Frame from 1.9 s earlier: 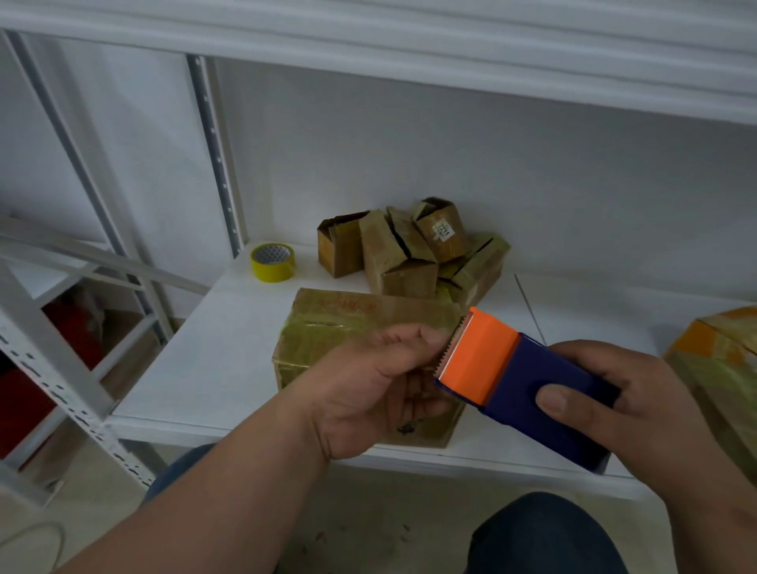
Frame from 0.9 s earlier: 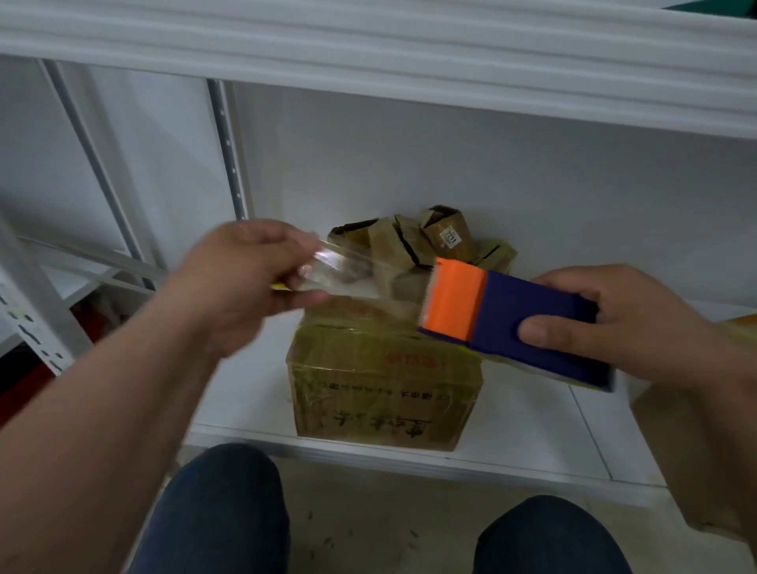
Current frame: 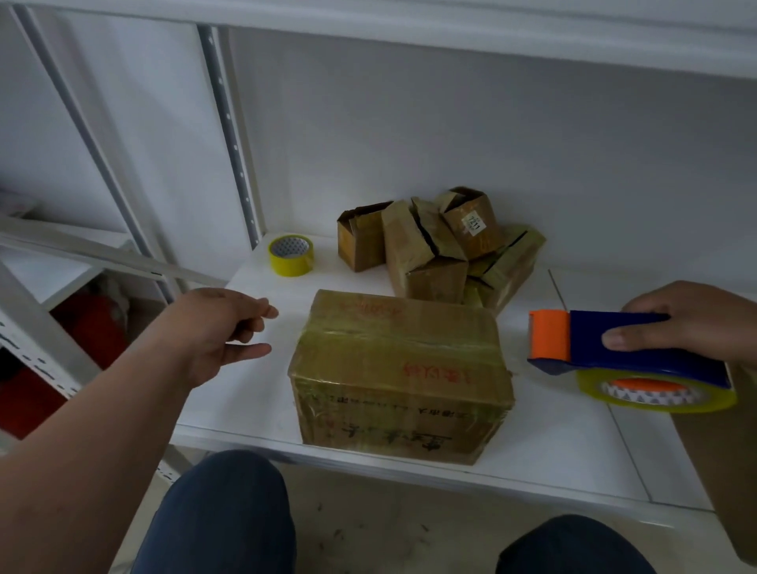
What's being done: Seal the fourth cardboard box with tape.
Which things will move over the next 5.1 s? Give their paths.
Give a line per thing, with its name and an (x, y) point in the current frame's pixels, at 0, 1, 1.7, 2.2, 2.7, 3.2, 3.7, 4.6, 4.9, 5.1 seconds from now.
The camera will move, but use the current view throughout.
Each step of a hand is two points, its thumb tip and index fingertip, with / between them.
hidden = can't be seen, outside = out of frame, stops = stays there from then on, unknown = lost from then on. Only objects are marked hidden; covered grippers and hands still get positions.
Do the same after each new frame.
blue and orange tape dispenser: (627, 355) (577, 389) (559, 410) (582, 421) (576, 405) (578, 442) (588, 414) (577, 392) (583, 385) (568, 392)
taped cardboard box with red print: (400, 373) (400, 373) (372, 368) (371, 369) (371, 368) (371, 371) (361, 363) (394, 366) (378, 359) (378, 359)
left hand: (269, 304)/(276, 315) (381, 309)/(360, 272) (455, 370)/(432, 309) (455, 372)/(431, 309) (454, 372)/(431, 309) (456, 373)/(432, 309) (473, 397)/(488, 334) (410, 411)/(477, 353) (434, 393)/(438, 310) (458, 319)/(456, 321)
right hand: (625, 342)/(611, 355) (561, 372)/(560, 382) (544, 388)/(538, 398) (581, 416)/(565, 414) (525, 373)/(554, 389) (530, 400)/(550, 416) (562, 377)/(583, 407) (563, 357)/(569, 381) (584, 370)/(577, 377) (603, 394)/(557, 372)

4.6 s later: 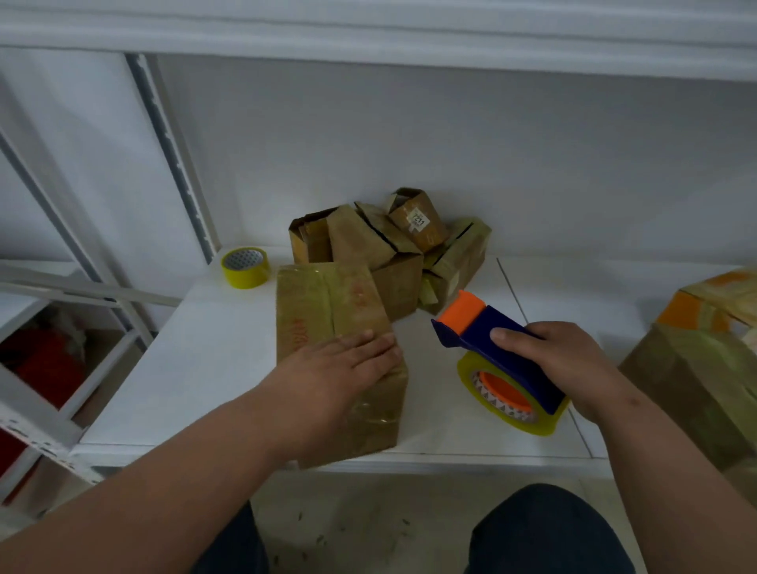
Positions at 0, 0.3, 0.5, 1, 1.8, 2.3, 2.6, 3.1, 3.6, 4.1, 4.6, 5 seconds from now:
blue and orange tape dispenser: (503, 361) (494, 351) (466, 354) (449, 390) (430, 356) (501, 338) (489, 336) (496, 337) (455, 373) (444, 377) (455, 370) (467, 378)
taped cardboard box with red print: (338, 359) (323, 354) (323, 354) (323, 354) (323, 354) (323, 354) (323, 354) (323, 354) (323, 354) (321, 354) (321, 354) (317, 360)
left hand: (354, 399)/(407, 335) (365, 375)/(366, 298) (369, 301)/(379, 306) (373, 350)/(385, 362) (331, 311)/(337, 326) (236, 309)/(244, 316) (205, 302)/(213, 312) (215, 340)/(222, 346) (268, 378)/(271, 375) (339, 354)/(317, 311) (343, 356)/(318, 309) (331, 368)/(322, 314)
right hand: (487, 331)/(497, 353) (489, 335)/(494, 346) (479, 348)/(467, 341) (466, 389)/(447, 372) (444, 369)/(425, 339) (516, 337)/(490, 334) (500, 331)/(479, 333) (460, 336)/(482, 336) (429, 364)/(444, 374) (419, 367)/(435, 376) (407, 345)/(439, 357) (435, 347)/(462, 374)

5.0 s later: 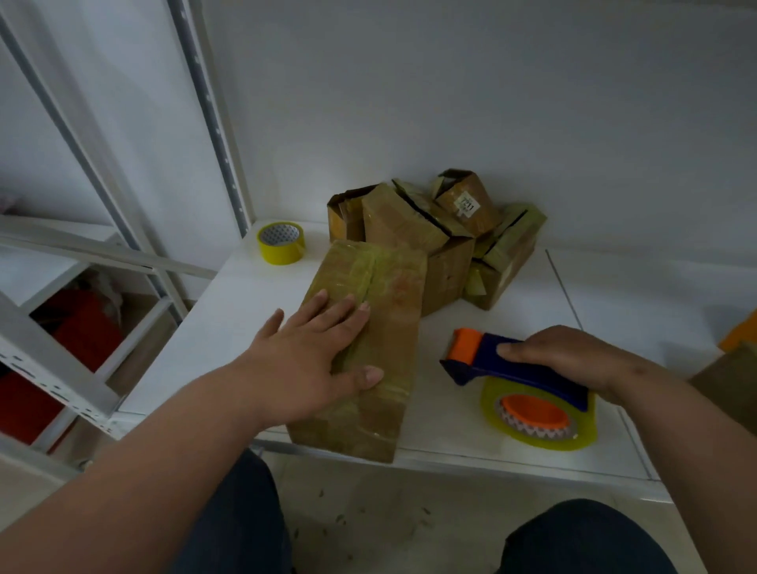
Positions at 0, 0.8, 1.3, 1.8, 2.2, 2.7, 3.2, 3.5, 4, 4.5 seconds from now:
blue and orange tape dispenser: (524, 385) (513, 356) (505, 372) (476, 320) (532, 292) (518, 272) (488, 291) (479, 301) (488, 330) (488, 338)
taped cardboard box with red print: (358, 349) (357, 360) (357, 360) (357, 360) (357, 360) (357, 360) (357, 360) (357, 360) (325, 368) (334, 373)
left hand: (382, 365)/(370, 302) (450, 294)/(458, 293) (410, 311)/(433, 323) (384, 266)/(394, 281) (276, 204)/(280, 214) (280, 227)/(278, 233) (311, 273)/(305, 280) (313, 293)/(313, 274) (343, 258)/(320, 253) (386, 296)/(358, 251)
right hand: (490, 348)/(516, 378) (540, 350)/(532, 347) (538, 361)/(516, 353) (490, 330)/(491, 310) (542, 295)/(527, 290) (490, 254)/(507, 268) (454, 268)/(474, 285) (456, 277)/(472, 299) (457, 306)/(476, 322) (474, 313)/(475, 326)

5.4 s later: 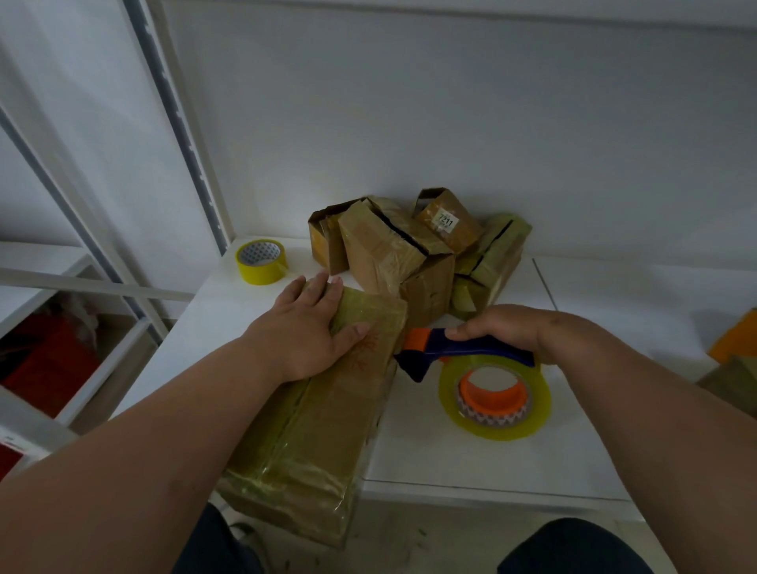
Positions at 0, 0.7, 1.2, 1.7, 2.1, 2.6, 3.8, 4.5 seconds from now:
blue and orange tape dispenser: (479, 373) (517, 372) (494, 421) (484, 439) (456, 387) (515, 368) (469, 359) (491, 373)
taped cardboard box with red print: (317, 411) (307, 416) (304, 432) (304, 432) (304, 432) (304, 432) (300, 413) (307, 413)
left hand: (368, 323)/(340, 274) (350, 369)/(318, 306) (410, 333)/(413, 344) (393, 354)/(398, 372) (349, 310)/(350, 328) (258, 251)/(255, 264) (343, 290)/(334, 264) (350, 312)/(334, 271)
right hand: (442, 336)/(455, 352) (499, 339)/(513, 365) (521, 437)/(504, 410) (511, 455)/(493, 427) (465, 389)/(465, 380) (526, 363)/(506, 360) (453, 336)/(460, 348) (468, 349)/(484, 363)

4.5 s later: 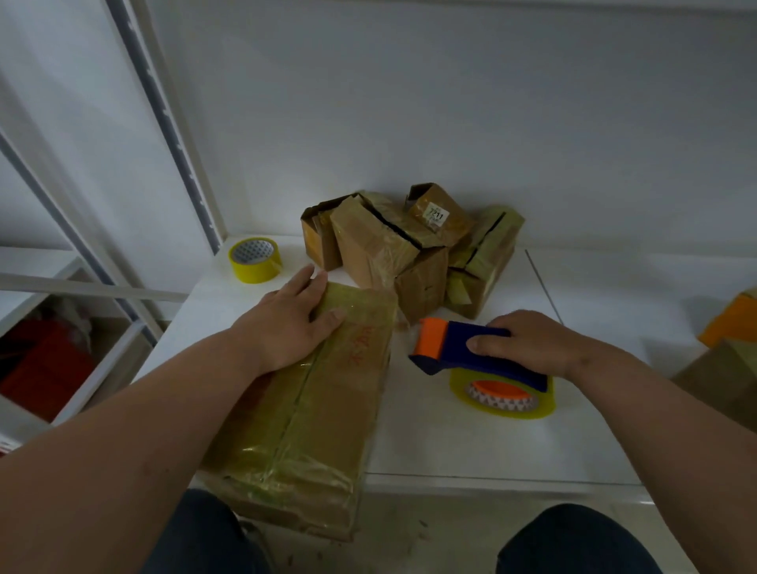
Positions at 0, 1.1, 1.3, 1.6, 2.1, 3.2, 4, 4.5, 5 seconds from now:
blue and orange tape dispenser: (486, 363) (516, 387) (502, 409) (517, 426) (509, 515) (466, 482) (531, 382) (493, 391) (479, 405)
taped cardboard box with red print: (304, 408) (297, 411) (301, 419) (332, 391) (334, 384) stops
left hand: (344, 307)/(328, 267) (308, 362)/(286, 307) (310, 386)/(274, 320) (321, 333)/(281, 299) (418, 428)/(430, 437) (300, 381)/(315, 386) (226, 371)/(240, 369) (258, 423)/(268, 387) (265, 351)/(263, 305)
right hand: (463, 340)/(479, 354) (492, 347)/(506, 376) (483, 372)/(496, 397) (513, 407)/(522, 418) (532, 536)/(513, 490) (501, 543)/(474, 461) (564, 390)/(514, 365) (496, 391)/(477, 379) (474, 397)/(466, 399)

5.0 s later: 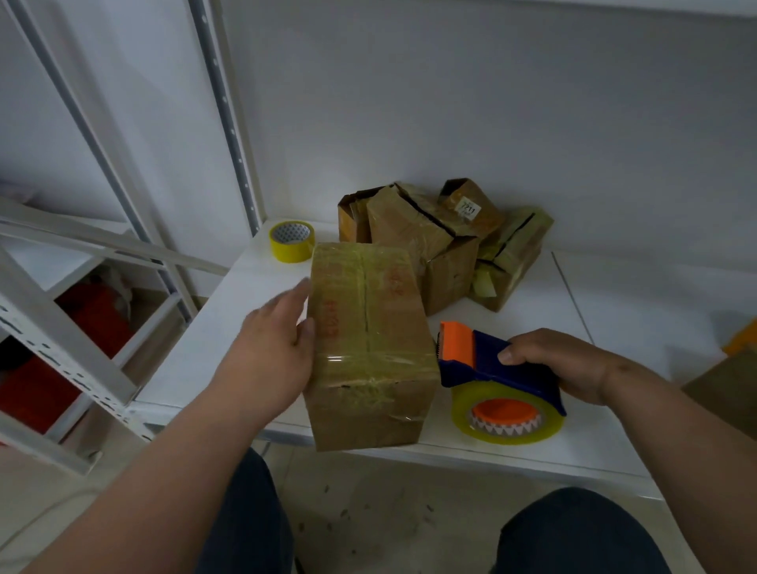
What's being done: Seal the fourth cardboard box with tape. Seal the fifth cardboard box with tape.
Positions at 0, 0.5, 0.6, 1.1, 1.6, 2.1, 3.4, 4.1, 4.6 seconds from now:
blue and orange tape dispenser: (502, 379) (520, 373) (542, 385) (502, 374) (523, 380) (526, 388) (725, 395) outside (655, 304)
taped cardboard box with red print: (369, 346) (369, 338) (368, 336) (371, 335) (375, 333) (366, 334) (621, 384) (674, 255) (695, 236)
left hand: (313, 310)/(312, 271) (368, 336)/(347, 287) (364, 334)/(346, 288) (371, 335)/(347, 288) (379, 336)/(366, 276) (449, 372)/(453, 322) (586, 414)/(583, 341) (620, 273)/(617, 238) (517, 284)/(511, 250)
right hand: (499, 368)/(488, 374) (508, 347)/(509, 367) (530, 366)/(525, 379) (447, 351)/(491, 362) (480, 334)/(513, 360) (498, 343)/(526, 384) (743, 350)/(755, 422) outside (670, 283)/(668, 330)

